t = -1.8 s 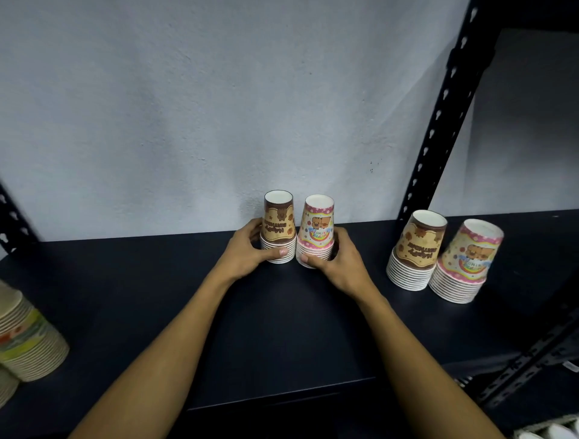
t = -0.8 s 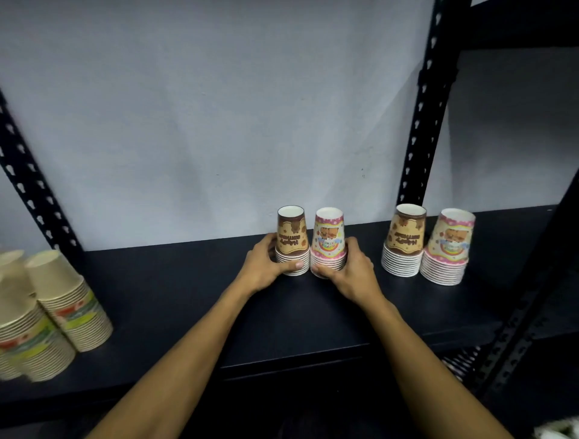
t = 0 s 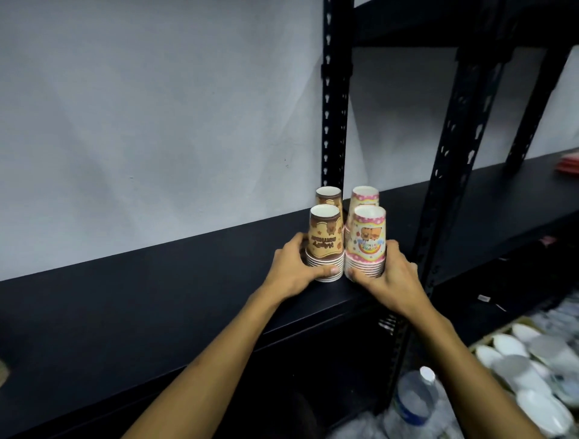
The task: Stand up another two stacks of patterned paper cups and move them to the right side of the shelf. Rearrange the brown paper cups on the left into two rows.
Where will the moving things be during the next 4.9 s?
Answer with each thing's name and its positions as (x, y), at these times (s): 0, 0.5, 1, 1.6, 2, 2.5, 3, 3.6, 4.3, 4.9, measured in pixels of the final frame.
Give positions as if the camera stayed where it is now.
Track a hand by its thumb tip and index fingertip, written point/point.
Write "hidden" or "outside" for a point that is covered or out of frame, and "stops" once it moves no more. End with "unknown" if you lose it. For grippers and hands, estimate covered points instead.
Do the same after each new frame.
pink patterned bear cup stack: (366, 243) (376, 237) (377, 237) (376, 241) (374, 242) (372, 243) (362, 254) stops
left hand: (341, 274)/(317, 240) (345, 266)/(315, 238) (345, 263)/(315, 233) (347, 269)/(316, 239) (345, 269)/(318, 243) (346, 271)/(318, 244) (336, 276)/(298, 252) (266, 306)/(257, 289) (140, 318)/(123, 304) (135, 318)/(108, 306)
right hand: (348, 271)/(373, 250) (351, 263)/(377, 240) (354, 259)/(383, 237) (352, 263)/(385, 237) (352, 265)/(381, 237) (352, 265)/(381, 238) (357, 279)/(397, 253) (331, 303)/(342, 295) (151, 315)/(168, 294) (146, 311)/(159, 293)

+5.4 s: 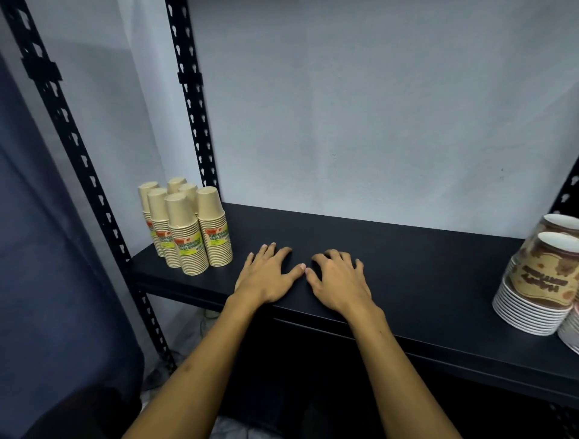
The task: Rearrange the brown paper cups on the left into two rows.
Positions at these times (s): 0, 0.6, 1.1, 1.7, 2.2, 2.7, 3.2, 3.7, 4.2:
plain brown paper cup stack: (186, 234) (186, 234) (186, 234) (158, 218) (157, 220) (151, 220) (144, 219) (152, 224) (158, 226)
left hand: (303, 264)/(288, 247) (284, 279)/(279, 264) (182, 252)/(174, 253) (194, 257)/(177, 254) (196, 257)/(178, 252) (196, 248)/(154, 226) (187, 237)/(148, 221) (196, 246)/(175, 235) (201, 256)/(180, 245)
right hand: (307, 266)/(314, 259) (297, 271)/(297, 258) (222, 245)/(233, 218) (210, 253)/(217, 234) (210, 255)/(217, 235) (209, 256)/(216, 235) (209, 257)/(217, 234) (210, 253)/(218, 228) (209, 253)/(220, 223)

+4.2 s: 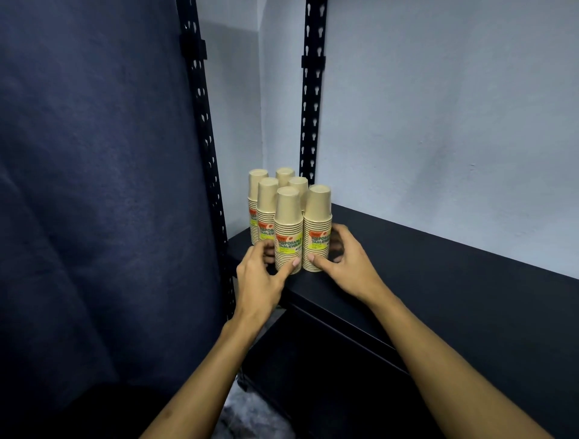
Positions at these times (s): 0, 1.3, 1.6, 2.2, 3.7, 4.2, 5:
plain brown paper cup stack: (289, 231) (325, 240) (393, 244) (475, 234) (476, 196) (467, 207) (467, 207)
plain brown paper cup stack: (318, 229) (358, 243) (430, 253) (519, 244) (506, 201) (503, 214) (503, 214)
left hand: (300, 258)/(279, 241) (331, 268)/(316, 245) (390, 278)/(378, 253) (476, 270)/(449, 231) (477, 223)/(463, 193) (458, 260)/(435, 233) (385, 294)/(373, 268)
right hand: (308, 256)/(322, 224) (344, 272)/(359, 245) (405, 284)/(419, 250) (494, 260)/(513, 233) (491, 220)/(498, 204) (465, 265)/(494, 259) (415, 289)/(418, 275)

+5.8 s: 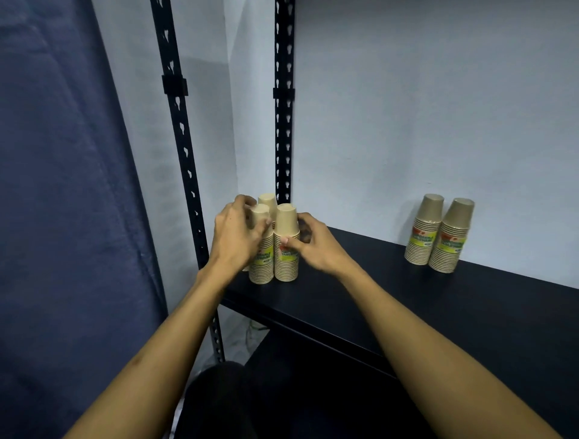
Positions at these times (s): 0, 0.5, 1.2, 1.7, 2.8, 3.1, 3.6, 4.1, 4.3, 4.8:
plain brown paper cup stack: (261, 244) (365, 265) (435, 280) (425, 255) (427, 237) stops
plain brown paper cup stack: (287, 243) (396, 270) (479, 297) (459, 261) (456, 242) (458, 242) (460, 244) (456, 247) stops
left hand: (269, 218)/(254, 204) (377, 235)/(365, 217) (445, 324)/(429, 270) (433, 294)/(421, 258) (432, 272)/(409, 248) (431, 273)/(409, 248) (432, 279)/(407, 252) (414, 289)/(386, 263) (411, 300)/(388, 275) (310, 263)/(302, 245)
right hand: (280, 241)/(289, 218) (390, 266)/(402, 242) (458, 328)/(472, 297) (440, 290)/(450, 268) (437, 273)/(458, 270) (437, 273)/(456, 269) (437, 274)/(455, 267) (445, 296)/(468, 288) (441, 310)/(459, 300) (333, 280)/(341, 265)

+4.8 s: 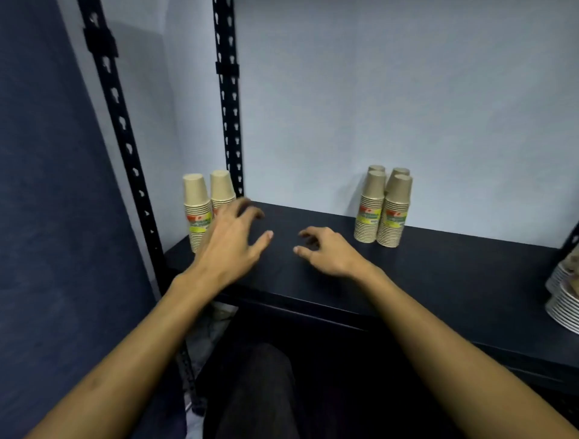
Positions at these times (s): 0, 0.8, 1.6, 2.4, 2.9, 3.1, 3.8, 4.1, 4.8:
plain brown paper cup stack: (198, 213) (209, 213) (357, 224) (369, 219) (368, 216) (368, 217) (368, 218) (369, 217) (364, 227)
plain brown paper cup stack: (223, 193) (235, 211) (386, 228) (397, 223) (395, 221) (395, 222) (395, 223) (396, 222) (392, 234)
left hand: (271, 233)/(260, 217) (217, 222)/(205, 215) (367, 239)/(350, 222) (374, 235)/(362, 218) (374, 232)/(360, 214) (375, 234)/(360, 215) (348, 173)/(351, 189) (358, 182)/(378, 197) (358, 199)/(380, 212)
right hand: (293, 249)/(299, 236) (231, 225)/(240, 206) (375, 243)/(390, 229) (387, 238)/(408, 231) (384, 234)/(404, 229) (384, 234)/(404, 230) (430, 183)/(408, 203) (419, 194)/(384, 199) (409, 205)/(376, 212)

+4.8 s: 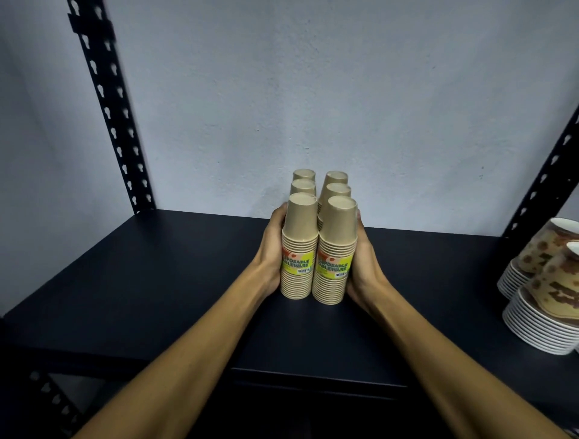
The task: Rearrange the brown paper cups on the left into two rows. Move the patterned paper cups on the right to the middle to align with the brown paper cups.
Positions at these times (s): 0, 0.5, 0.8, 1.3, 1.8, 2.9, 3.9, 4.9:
brown patterned birthday cup stack: (550, 303) (550, 303) (550, 303) (550, 303) (550, 303) (415, 257) (373, 241) (378, 241)
pink patterned bear cup stack: outside outside outside outside outside (466, 266) (411, 242) (417, 243)
plain brown paper cup stack: (299, 246) (300, 260) stops
left hand: (292, 206)/(319, 223) (264, 218)/(273, 227) (269, 291)/(257, 272) (317, 350)/(275, 312) (534, 365)/(478, 314) (438, 243)/(418, 218) (389, 225)/(369, 204) (392, 229)/(365, 208)
right hand: (353, 211)/(316, 220) (366, 223)/(354, 228) (372, 297)/(366, 286) (402, 353)/(400, 316) outside (466, 252)/(490, 224) (406, 224)/(419, 196) (405, 229)/(424, 206)

